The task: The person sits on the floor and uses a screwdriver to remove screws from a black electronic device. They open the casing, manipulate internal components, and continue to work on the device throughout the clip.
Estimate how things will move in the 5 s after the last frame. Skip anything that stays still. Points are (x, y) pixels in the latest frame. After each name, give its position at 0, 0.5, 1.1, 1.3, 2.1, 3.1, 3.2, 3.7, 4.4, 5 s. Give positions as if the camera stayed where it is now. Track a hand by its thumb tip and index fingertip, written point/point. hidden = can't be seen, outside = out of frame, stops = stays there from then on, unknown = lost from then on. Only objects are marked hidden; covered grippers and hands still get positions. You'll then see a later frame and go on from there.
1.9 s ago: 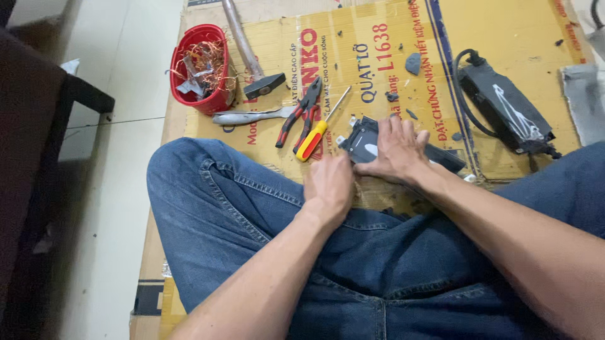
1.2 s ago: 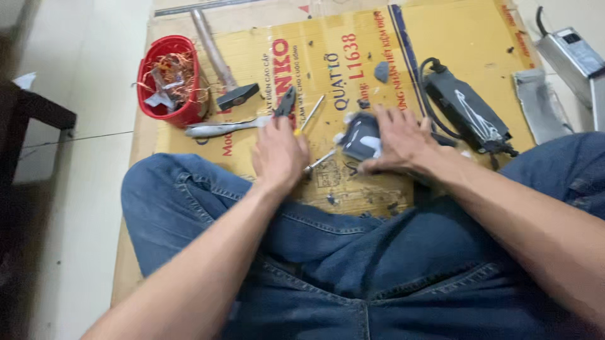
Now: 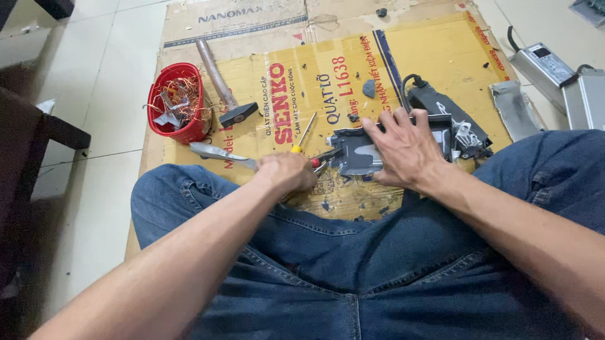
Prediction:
red and black pliers: (310, 162) (294, 164) (258, 150) stops
wooden-handled screwdriver: (318, 170) (318, 170) (318, 170) (318, 170) (308, 172) (321, 170) (321, 169) (314, 165) (321, 164) (311, 160)
left hand: (310, 171)/(296, 173) (287, 178)/(282, 176) (261, 163)/(248, 154) (284, 152)/(273, 142) (318, 194)/(325, 187) (332, 179)/(337, 175) (334, 173)/(338, 173) (321, 175)/(323, 179) (327, 169)/(327, 172) (321, 150)/(326, 158)
right hand: (384, 172)/(366, 123) (381, 163)/(362, 114) (377, 178)/(377, 132) (353, 182)/(359, 130) (347, 181)/(359, 138) stops

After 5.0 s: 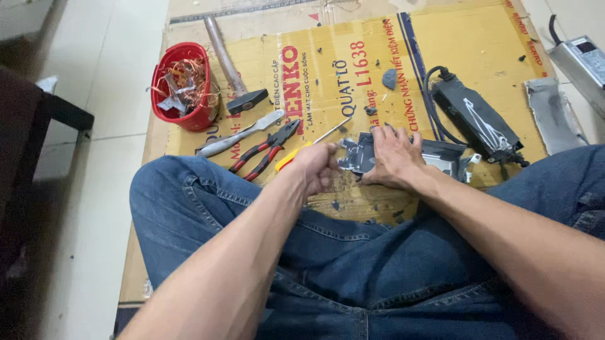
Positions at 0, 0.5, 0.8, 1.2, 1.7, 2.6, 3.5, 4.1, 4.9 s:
wooden-handled screwdriver: (326, 166) (333, 163) (333, 167) (335, 161) (339, 157) (329, 165) (332, 173) (337, 170) (340, 168)
left hand: (334, 148)/(340, 156) (334, 163)/(338, 165) (337, 162)/(345, 163) (340, 161)/(345, 159) (341, 144)/(342, 151) (331, 167)/(333, 164) (333, 175)/(339, 165) (342, 178)/(347, 175) (348, 171)/(353, 169)
right hand: (363, 178)/(377, 135) (363, 176)/(377, 136) (363, 177)/(377, 135) (362, 176)/(378, 139) (367, 157)/(369, 136) (349, 150)/(349, 143) (358, 158)/(373, 131) (369, 192)/(376, 144) (370, 190)/(378, 147)

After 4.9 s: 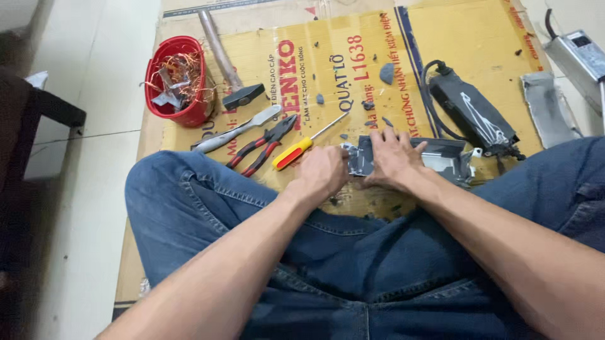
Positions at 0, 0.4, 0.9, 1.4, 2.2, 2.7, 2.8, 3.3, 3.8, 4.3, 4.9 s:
open grey metal casing: (408, 159) (409, 160) (413, 163) (408, 160) (409, 158) (412, 158) (420, 163) (408, 161) (408, 160) stops
wooden-handled screwdriver: (336, 162) (335, 160) (342, 163) (334, 181) (341, 179) (342, 178) (353, 176) (340, 180) (338, 182) (339, 177) (343, 178)
left hand: (344, 165)/(349, 164) (338, 164)/(340, 167) (341, 163)/(343, 166) (338, 186)/(342, 187) (348, 181)/(347, 180) (355, 183)/(352, 179) (358, 173)/(353, 167) (342, 186)/(348, 185) (343, 181)/(352, 178) (344, 174)/(350, 172) (351, 178)/(353, 178)
right hand: (365, 184)/(373, 142) (365, 184)/(372, 138) (362, 184)/(373, 141) (362, 185)/(372, 138) (363, 183)/(373, 139) (369, 178)/(378, 138) (375, 169)/(379, 140) (358, 183)/(375, 135) stops

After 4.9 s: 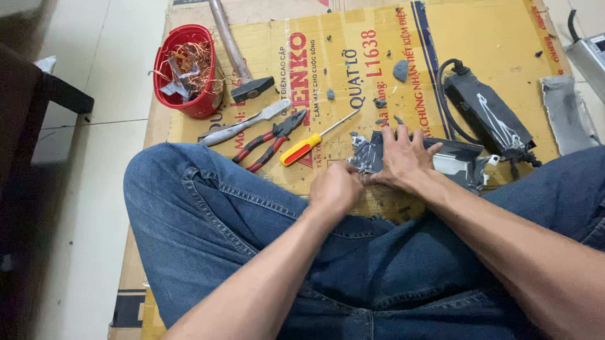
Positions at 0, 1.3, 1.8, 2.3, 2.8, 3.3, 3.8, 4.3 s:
open grey metal casing: (422, 158) (416, 159) (423, 159) (420, 161) (423, 160) (418, 144) (403, 130) (521, 19)
wooden-handled screwdriver: (352, 177) (355, 165) (352, 174) (342, 180) (348, 178) (340, 164) (332, 156) (335, 158)
left hand: (360, 177)/(362, 177) (362, 162)/(362, 165) (358, 169)/(359, 176) (347, 177)/(354, 182) (353, 176)/(358, 177) (341, 164)/(347, 161) (335, 154)/(338, 158) (338, 157)/(342, 160)
right hand: (369, 181)/(386, 133) (377, 173)/(387, 135) (373, 175)/(385, 136) (368, 181)/(386, 135) (371, 180)/(385, 134) (361, 153)/(380, 111) (392, 150)/(392, 136) (526, 8)/outside

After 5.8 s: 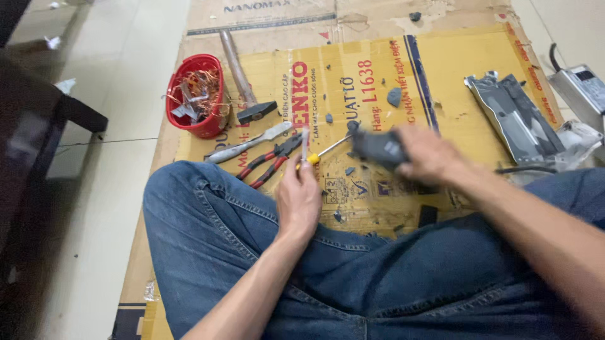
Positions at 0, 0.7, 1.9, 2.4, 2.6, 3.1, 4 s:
black power supply block with cables: (402, 154) (380, 185) (380, 180) (380, 181) (387, 181) (375, 179) (377, 181)
wooden-handled screwdriver: (303, 162) (328, 181) (352, 138) (332, 147) (342, 165) (310, 158) (325, 167)
left hand: (307, 166)/(307, 159) (334, 184)/(339, 184) (376, 99)/(367, 116) (337, 97)/(335, 110) (333, 120)/(330, 133) (302, 102)/(297, 122) (340, 157)/(339, 158)
right hand: (395, 175)/(393, 137) (359, 198)/(363, 166) (359, 198)/(375, 160) (365, 203)/(379, 165) (367, 204)/(379, 166) (362, 199)/(375, 165) (359, 199)/(376, 166)

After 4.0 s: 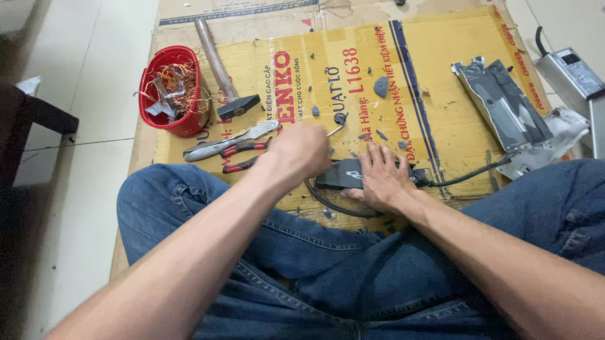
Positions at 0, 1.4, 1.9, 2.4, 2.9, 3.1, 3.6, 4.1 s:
black power supply block with cables: (364, 175) (360, 171) (362, 188) stops
wooden-handled screwdriver: (310, 162) (300, 160) (340, 178) (336, 201) (336, 193) (339, 189) stops
left hand: (325, 152)/(324, 153) (308, 150)/(297, 157) (344, 180)/(342, 197) (347, 203)/(340, 209) (346, 198)/(350, 184) (350, 189)/(353, 180) (340, 185)/(345, 185) (345, 190)/(350, 186)
right hand: (346, 193)/(362, 159) (349, 194)/(361, 157) (373, 139)/(362, 136) (338, 179)/(337, 190) (335, 183)/(339, 198) (332, 182)/(338, 193) (339, 179)/(339, 183) (358, 161)/(355, 174)

